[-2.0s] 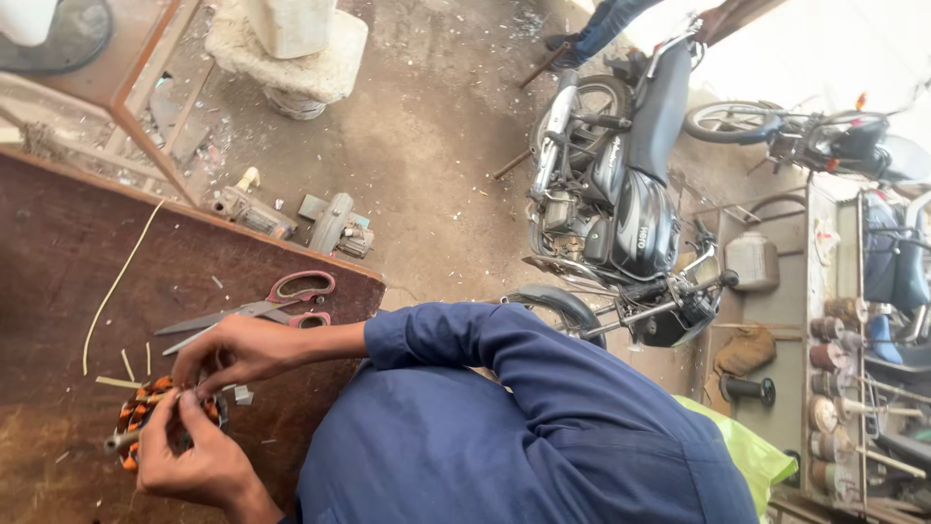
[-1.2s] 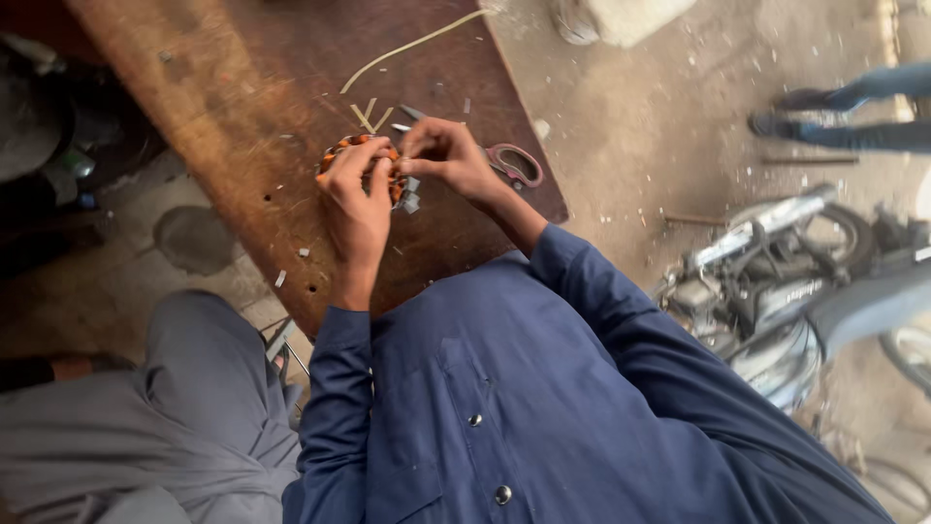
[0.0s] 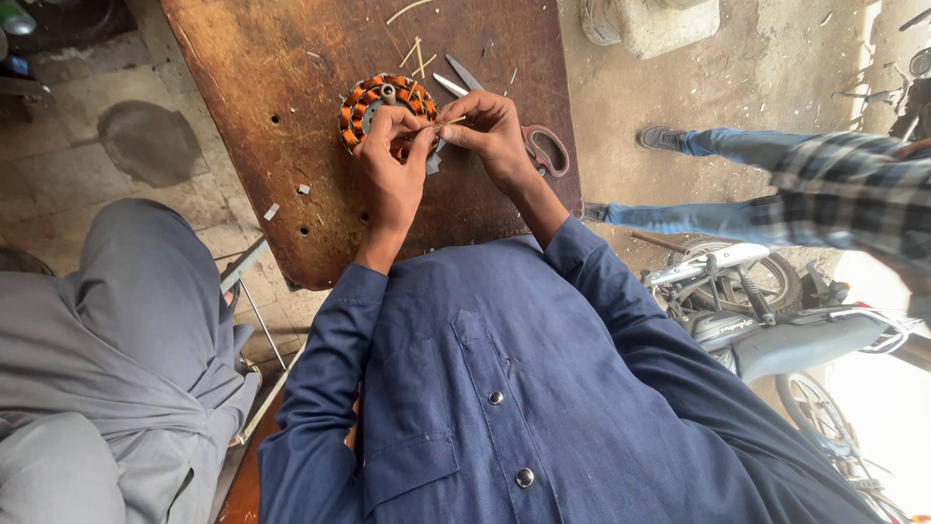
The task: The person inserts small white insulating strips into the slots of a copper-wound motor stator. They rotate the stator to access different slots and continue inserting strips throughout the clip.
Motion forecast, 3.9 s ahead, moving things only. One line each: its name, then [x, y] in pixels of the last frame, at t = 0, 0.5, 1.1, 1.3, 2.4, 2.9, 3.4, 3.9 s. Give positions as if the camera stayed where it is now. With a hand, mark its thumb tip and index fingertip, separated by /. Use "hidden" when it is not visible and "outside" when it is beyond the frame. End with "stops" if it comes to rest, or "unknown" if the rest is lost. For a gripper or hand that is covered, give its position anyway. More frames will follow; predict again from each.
copper-wound motor stator: [387, 116] [394, 122] [416, 141] [417, 138] [394, 129] stops
left hand: [430, 126]/[417, 125] [436, 134]/[425, 124] [422, 150]/[403, 133] [422, 146]/[407, 129] [423, 146]/[416, 136] [432, 131]/[400, 128] [471, 97]/[455, 82] [485, 82]/[478, 79]
right hand: [438, 127]/[447, 118] [444, 131]/[461, 113] [457, 144]/[476, 135] [449, 146]/[477, 134] [444, 145]/[439, 138] [442, 134]/[458, 116] [456, 121]/[487, 80] [446, 109]/[468, 69]

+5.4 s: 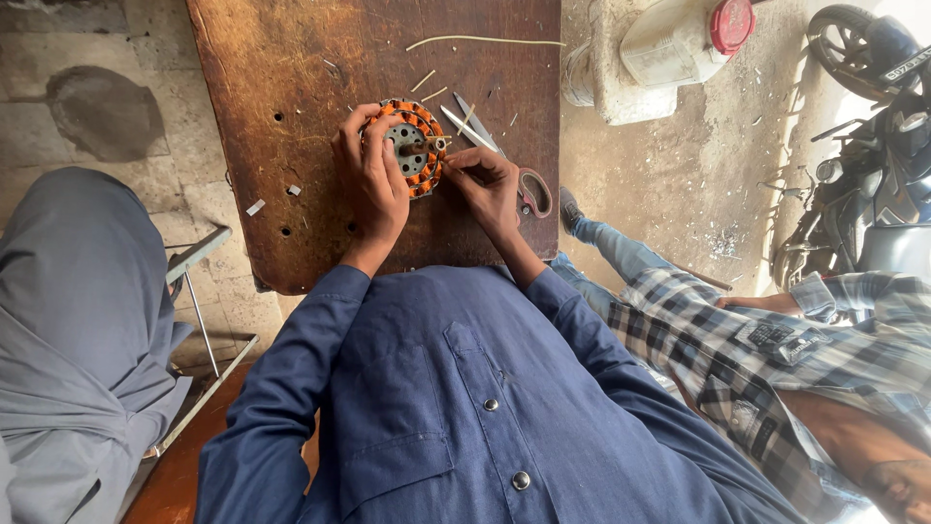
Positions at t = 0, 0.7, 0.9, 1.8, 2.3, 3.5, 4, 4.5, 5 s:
copper-wound motor stator: [402, 148] [396, 144] [399, 148] [395, 140] [395, 138] [396, 136] [393, 134] [385, 128] [381, 124]
left hand: [387, 141]/[394, 117] [370, 139]/[375, 120] [371, 143]/[378, 124] [366, 138]/[374, 118] [368, 138]/[374, 116] [369, 134]/[378, 112] [366, 132]/[372, 110] [356, 124]/[363, 102] [352, 124]/[359, 99]
right hand: [444, 164]/[447, 161] [444, 164]/[443, 154] [450, 167]/[447, 156] [452, 160]/[466, 155] [447, 164]/[461, 161] [450, 164]/[467, 169] [449, 155]/[466, 151] [443, 149]/[460, 146] [437, 146]/[456, 148]

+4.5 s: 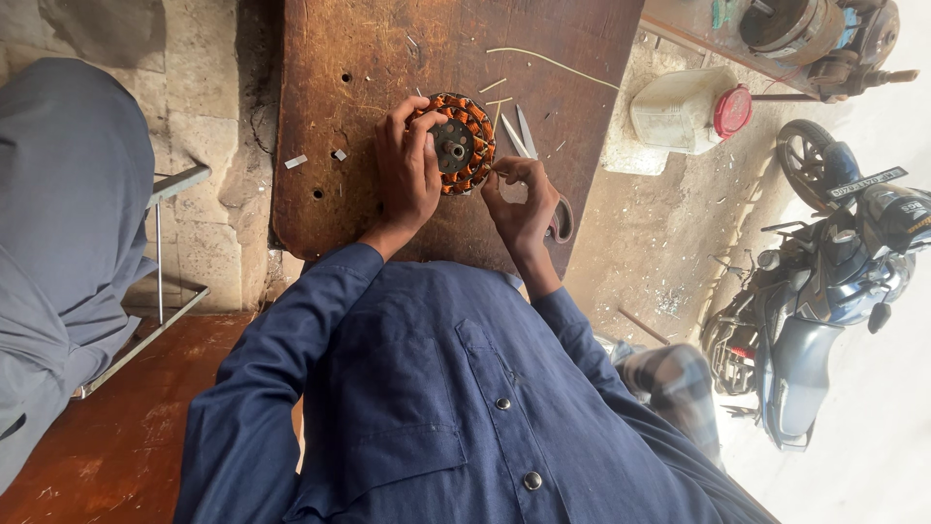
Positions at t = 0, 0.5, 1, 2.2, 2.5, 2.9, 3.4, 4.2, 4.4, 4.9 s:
copper-wound motor stator: [451, 144] [449, 139] [443, 132] [443, 128] [441, 126] [442, 125] [440, 126] [444, 132] [449, 128] [446, 124]
left hand: [429, 135]/[440, 116] [425, 133]/[438, 113] [419, 131]/[433, 103] [419, 124]/[431, 99] [418, 124]/[430, 97] [418, 119]/[427, 96] [417, 118]/[428, 96] [454, 152]/[450, 133] [482, 172]/[493, 155] [490, 155]/[489, 138]
right hand: [492, 176]/[513, 179] [489, 171]/[509, 180] [482, 160]/[501, 177] [491, 150]/[512, 134] [488, 149]/[510, 135] [490, 157]/[493, 144] [481, 153]/[482, 145] [498, 155]/[501, 156] [498, 151]/[497, 153] [493, 150]/[494, 148]

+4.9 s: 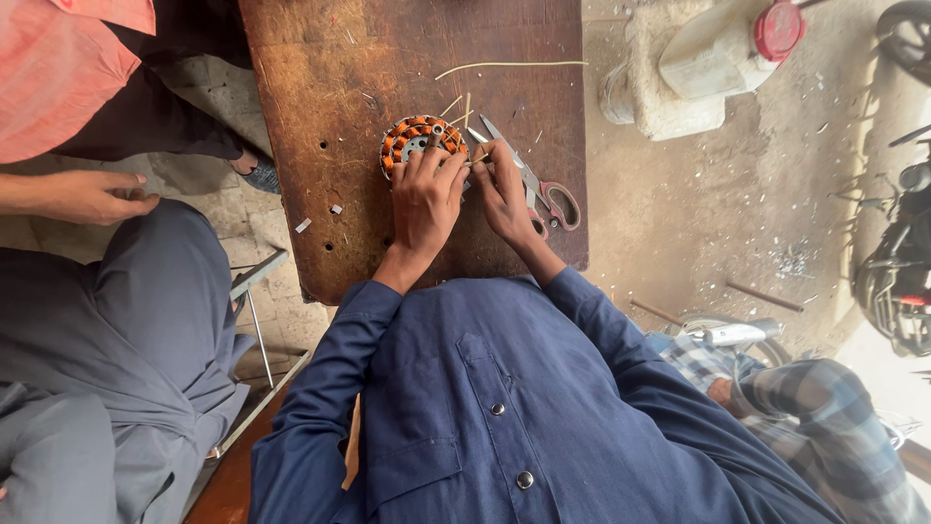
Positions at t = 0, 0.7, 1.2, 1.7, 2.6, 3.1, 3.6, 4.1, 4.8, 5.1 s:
left hand: [468, 169]/[463, 155] [463, 167]/[458, 162] [460, 172]/[455, 161] [461, 174]/[460, 159] [459, 170]/[455, 159] [456, 173]/[454, 161] [481, 143]/[481, 116] [475, 149]/[481, 91] [477, 164]/[486, 98] [476, 162]/[490, 101]
right hand: [477, 163]/[477, 162] [478, 163]/[478, 160] [470, 166]/[465, 172] [471, 162]/[467, 169] [473, 161]/[468, 164] [478, 162]/[471, 169] [470, 176]/[464, 178] [473, 182]/[465, 183] [474, 184]/[469, 189] [475, 185]/[468, 190]

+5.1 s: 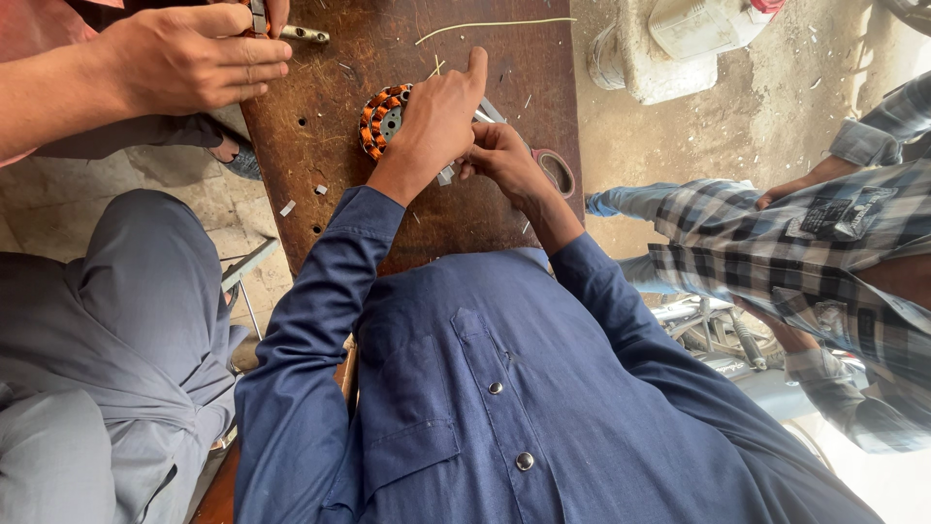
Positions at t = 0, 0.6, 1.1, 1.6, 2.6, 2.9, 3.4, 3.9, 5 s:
left hand: [457, 122]/[469, 52] [456, 119]/[455, 68] [456, 128]/[441, 88] [480, 106]/[464, 94] [457, 72]/[455, 79] [467, 84]/[467, 85] [464, 86]/[464, 87] [448, 116]/[448, 66] [452, 136]/[450, 72]
right hand: [457, 145]/[450, 151] [460, 127]/[459, 134] [461, 134]/[459, 137] [457, 126]/[455, 123] [454, 130]/[460, 131] [453, 133]/[458, 129] [455, 131]/[457, 110] [460, 126]/[462, 115] [464, 132]/[496, 116]

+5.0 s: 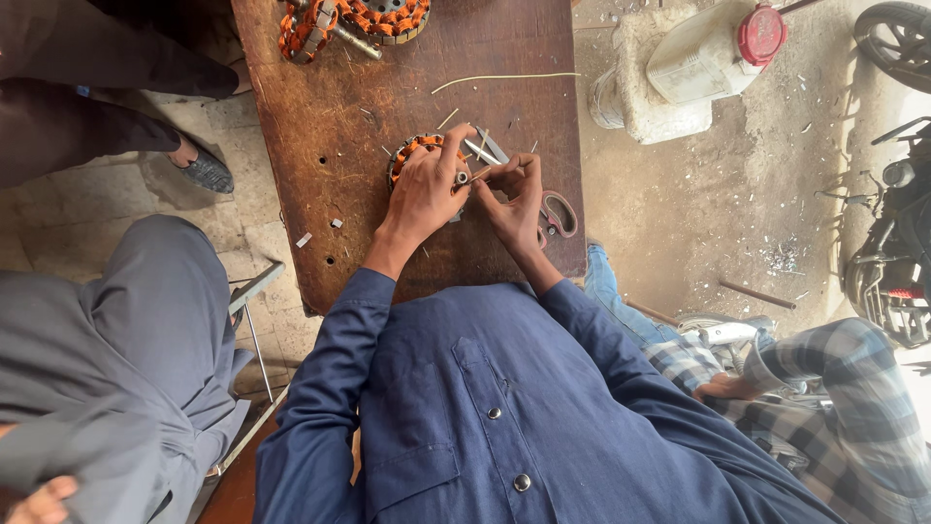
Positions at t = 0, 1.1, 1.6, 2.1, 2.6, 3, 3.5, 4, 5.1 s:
left hand: [466, 184]/[469, 129] [461, 179]/[468, 130] [466, 174]/[476, 143] [506, 168]/[502, 142] [503, 163]/[509, 140] [517, 157]/[526, 131] [418, 137]/[408, 113] [428, 145]/[425, 131] [429, 145]/[430, 136]
right hand: [478, 180]/[507, 167] [477, 180]/[507, 168] [475, 178]/[507, 162] [471, 178]/[508, 141] [470, 179]/[529, 125] [469, 177]/[511, 131] [469, 178]/[503, 131] [472, 178]/[499, 140] [477, 176]/[502, 162]

